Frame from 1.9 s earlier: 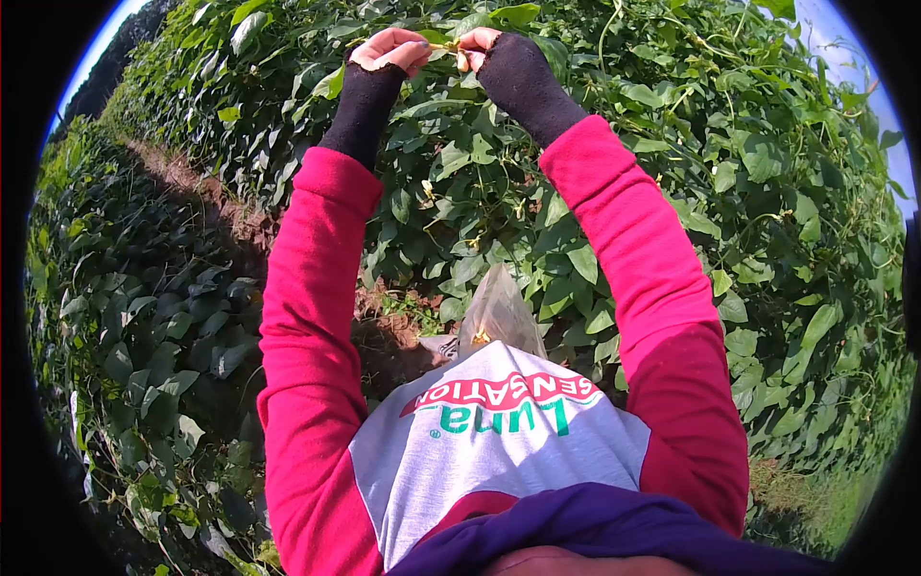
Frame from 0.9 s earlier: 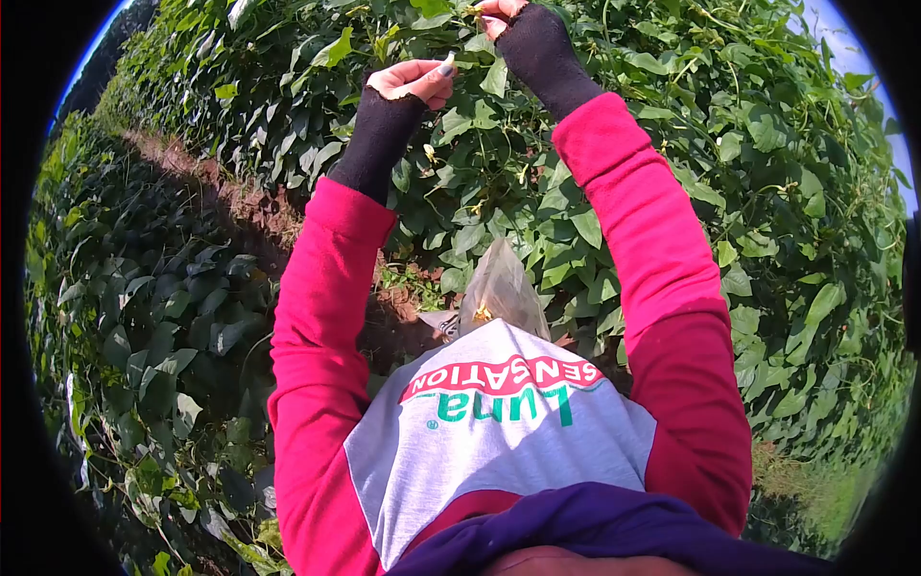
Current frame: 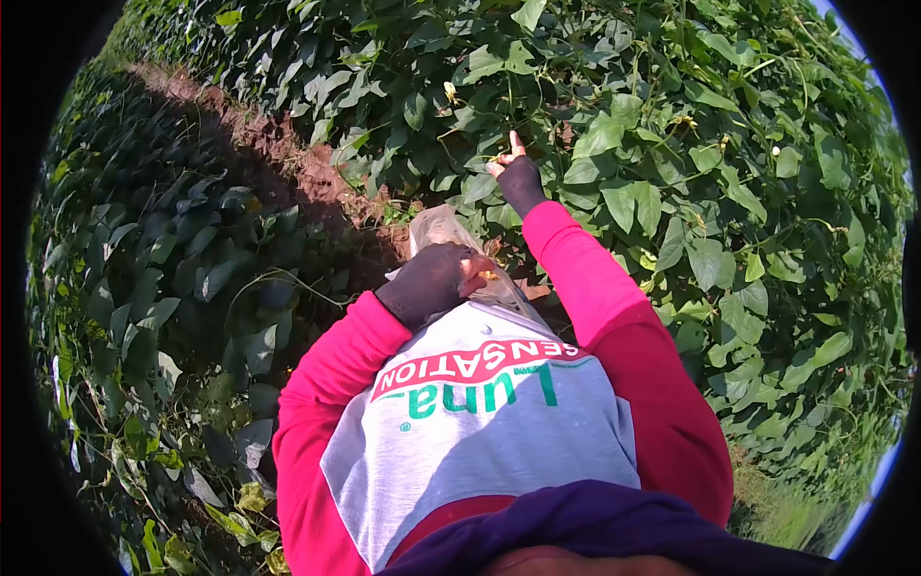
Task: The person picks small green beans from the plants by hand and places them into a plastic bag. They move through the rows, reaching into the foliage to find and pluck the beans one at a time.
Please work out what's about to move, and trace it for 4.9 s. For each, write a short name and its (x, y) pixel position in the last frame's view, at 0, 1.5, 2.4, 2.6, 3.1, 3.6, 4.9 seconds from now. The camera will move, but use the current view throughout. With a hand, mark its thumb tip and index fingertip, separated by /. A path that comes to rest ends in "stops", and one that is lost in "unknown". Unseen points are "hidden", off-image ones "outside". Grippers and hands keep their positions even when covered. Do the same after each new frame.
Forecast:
clear plastic bag: (463, 259) (472, 257) (440, 221) (409, 212) (348, 165) (323, 129) (203, 24)
left hand: (480, 283)/(488, 269) (526, 129)/(523, 124) (434, 232)/(430, 227) (406, 247)/(408, 245) (340, 184)/(342, 173) (323, 127)/(325, 118) (264, 21)/(269, 14)
right hand: (491, 166)/(515, 133) (544, 136)/(549, 106) (516, 133)/(515, 106) (456, 124)/(447, 108) (368, 68)/(371, 57) (353, 66)/(358, 56) (349, 55)/(356, 51)

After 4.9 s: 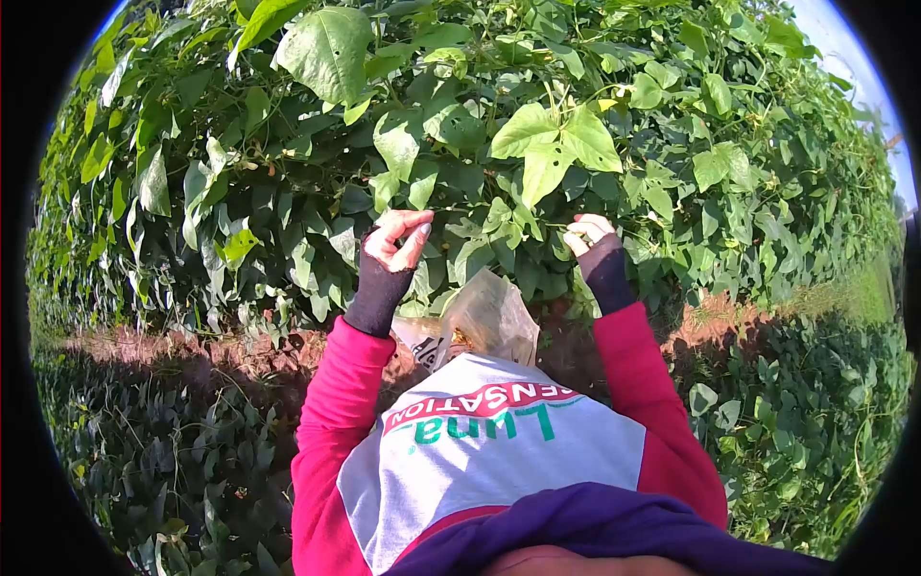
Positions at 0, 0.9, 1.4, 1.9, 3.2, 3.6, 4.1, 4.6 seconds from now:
clear plastic bag: (486, 323) (486, 323) (486, 323) (475, 257) (408, 301) (365, 319) (356, 319) (317, 333)
left hand: (423, 228)/(427, 215) (449, 237)/(456, 226) (473, 140)/(478, 113) (497, 86)/(503, 80) (401, 319)/(400, 312) (358, 327)/(363, 316) (342, 326)/(347, 315) (286, 261)/(285, 246)
right hand: (570, 233)/(574, 227) (492, 97)/(503, 84) (526, 103)/(525, 90) (497, 276)/(488, 271) (439, 184)/(433, 174) outside (454, 3)/outside (439, 21)/(445, 7)

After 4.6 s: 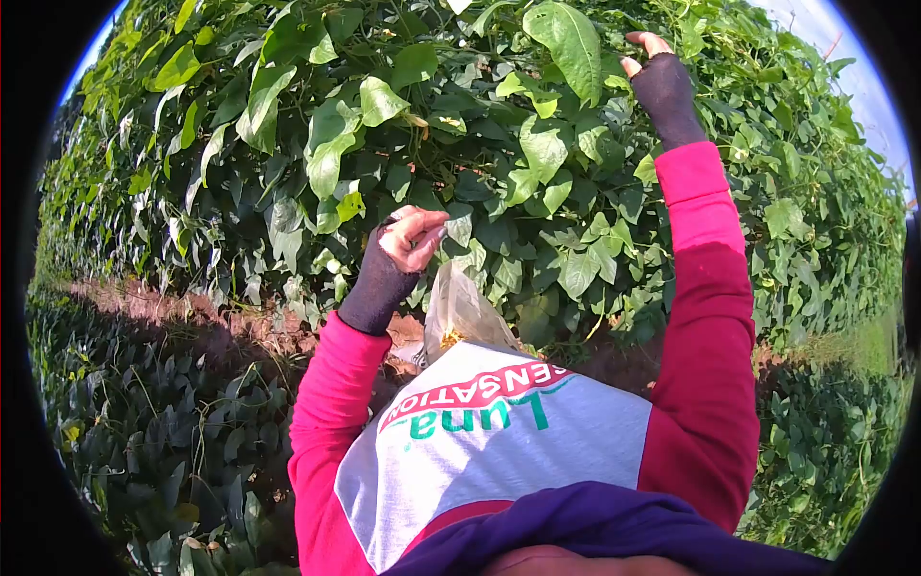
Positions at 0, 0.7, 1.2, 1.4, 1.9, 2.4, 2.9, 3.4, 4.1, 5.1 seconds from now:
clear plastic bag: (463, 312) (460, 311) (479, 298) (483, 300) (477, 287) (504, 276) stops
left hand: (438, 232)/(441, 216) (430, 127)/(423, 135) (440, 187)/(440, 197) (469, 274)/(464, 275) (448, 235)/(440, 236) (383, 117)/(382, 111) (380, 132)/(377, 120) (386, 170)/(384, 164) (469, 263)/(458, 271) (265, 285)/(272, 282)
right hand: (625, 53)/(629, 42) (438, 252)/(437, 246) (492, 238)/(490, 232) (498, 218)/(495, 214) (504, 193)/(507, 190) (524, 218)/(525, 215) (526, 222)/(528, 219) (518, 236)/(518, 232) (518, 235)/(515, 230) (331, 92)/(342, 48)

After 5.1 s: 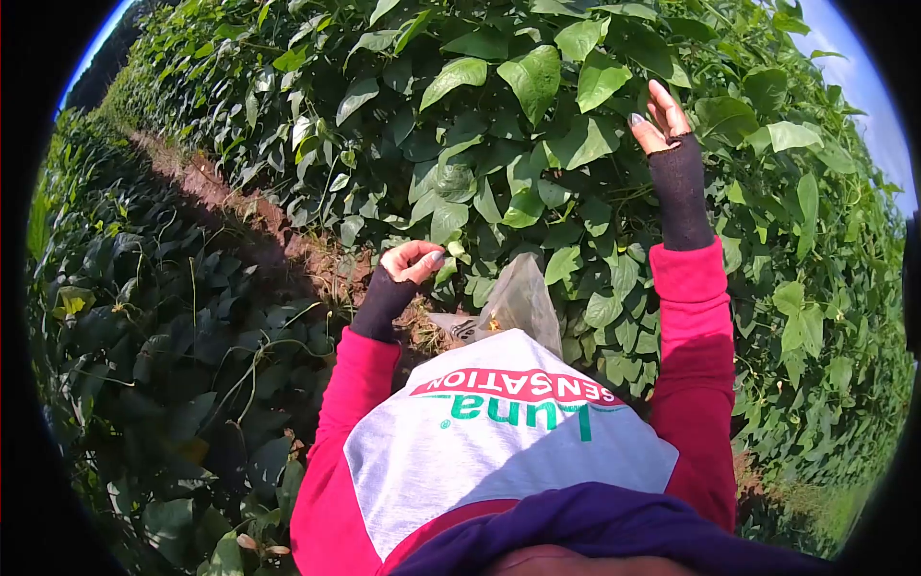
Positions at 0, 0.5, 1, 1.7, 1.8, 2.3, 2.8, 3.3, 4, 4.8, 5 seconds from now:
clear plastic bag: (518, 305) (518, 305) (518, 305) (518, 305) (518, 305) (518, 305) (518, 305) (518, 305) (518, 305) (288, 183) (274, 175)
left hand: (436, 255)/(440, 254) (349, 251)/(357, 248) (307, 259)/(314, 254) (272, 203)/(276, 199) (274, 191)/(279, 187) (257, 161)/(261, 157) (222, 147)/(227, 144) (211, 134)/(217, 130) (224, 120)/(230, 117) (250, 3)/outside outside
right hand: (632, 118)/(652, 82) (474, 142)/(468, 126) (396, 28)/(397, 13) outside outside outside (431, 19)/(423, 15) outside outside (258, 152)/(261, 148) (255, 154)/(258, 150)

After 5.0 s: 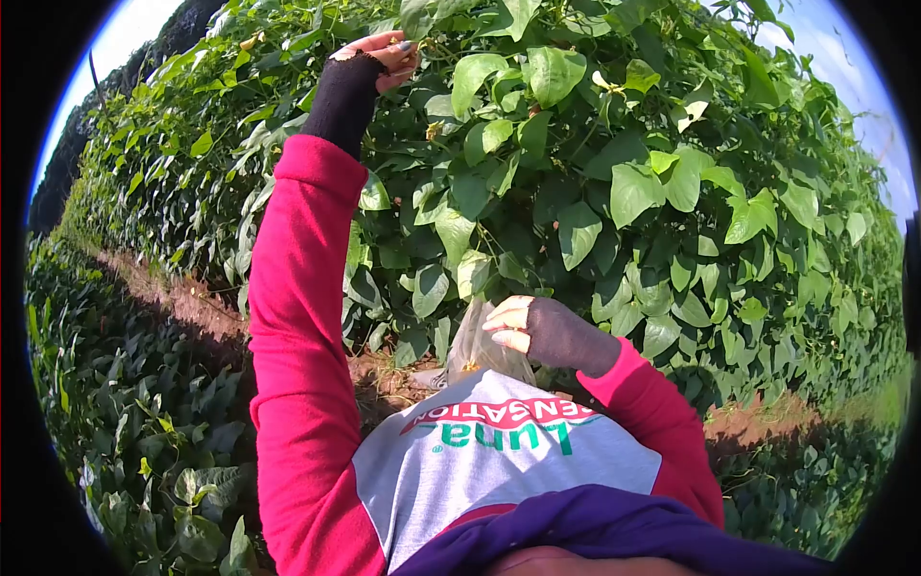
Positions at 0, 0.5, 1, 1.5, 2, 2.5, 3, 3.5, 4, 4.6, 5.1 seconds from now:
clear plastic bag: (488, 346) (480, 346) (464, 344) (460, 339) (460, 344) (460, 344) (464, 343) (454, 327) (454, 327) (464, 345) (424, 309)
small pale bean: (407, 46) (391, 62) hidden hidden hidden hidden hidden hidden hidden hidden hidden
small pale bean: hidden hidden hidden (400, 98) (400, 122) (402, 112) hidden hidden hidden hidden hidden
small pale bean: (433, 131) (433, 131) (433, 131) (433, 131) (433, 131) (433, 131) (433, 131) (415, 146) (402, 141) hidden hidden
left hand: (400, 44)/(402, 36) (386, 60)/(393, 49) (455, 327)/(466, 319) (454, 283)/(454, 284) (412, 129)/(425, 103) (397, 117)/(400, 105) (458, 338)/(463, 337) (416, 171)/(394, 126) (410, 152)/(397, 118) (452, 321)/(455, 316) (450, 288)/(455, 283)
right hand: (502, 336)/(490, 326) (471, 92)/(463, 80) (457, 75)/(448, 57) (435, 97)/(433, 88) (432, 119)/(427, 109) (439, 109)/(433, 101) (473, 117)/(476, 92) (428, 161)/(423, 151) (422, 156)/(420, 149) (524, 172)/(519, 157) (485, 279)/(488, 255)

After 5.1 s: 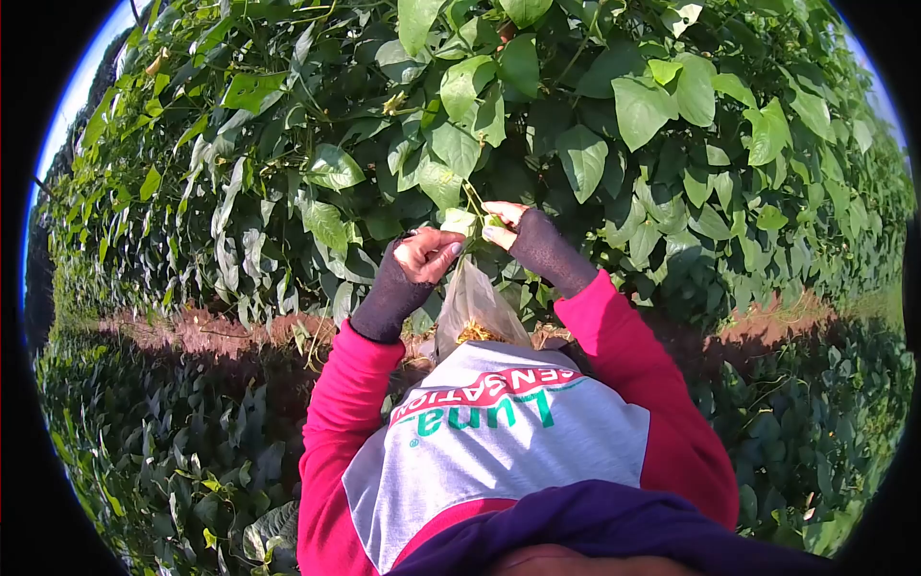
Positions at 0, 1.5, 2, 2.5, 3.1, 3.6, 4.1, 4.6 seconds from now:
leafy bean vine: (472, 219) (279, 60) hidden hidden hidden hidden hidden hidden
left hand: (456, 255)/(460, 246) (283, 64)/(282, 53) (272, 134)/(238, 111) (246, 307)/(241, 297) (301, 367)/(301, 362) (302, 367)/(304, 362) (265, 335)/(265, 328) (147, 155)/(149, 135)
right hand: (490, 232)/(487, 204) (297, 43)/(283, 35) outside (321, 19)/(317, 9) (304, 29)/(302, 19) (329, 15)/(327, 7) outside (281, 41)/(294, 9)

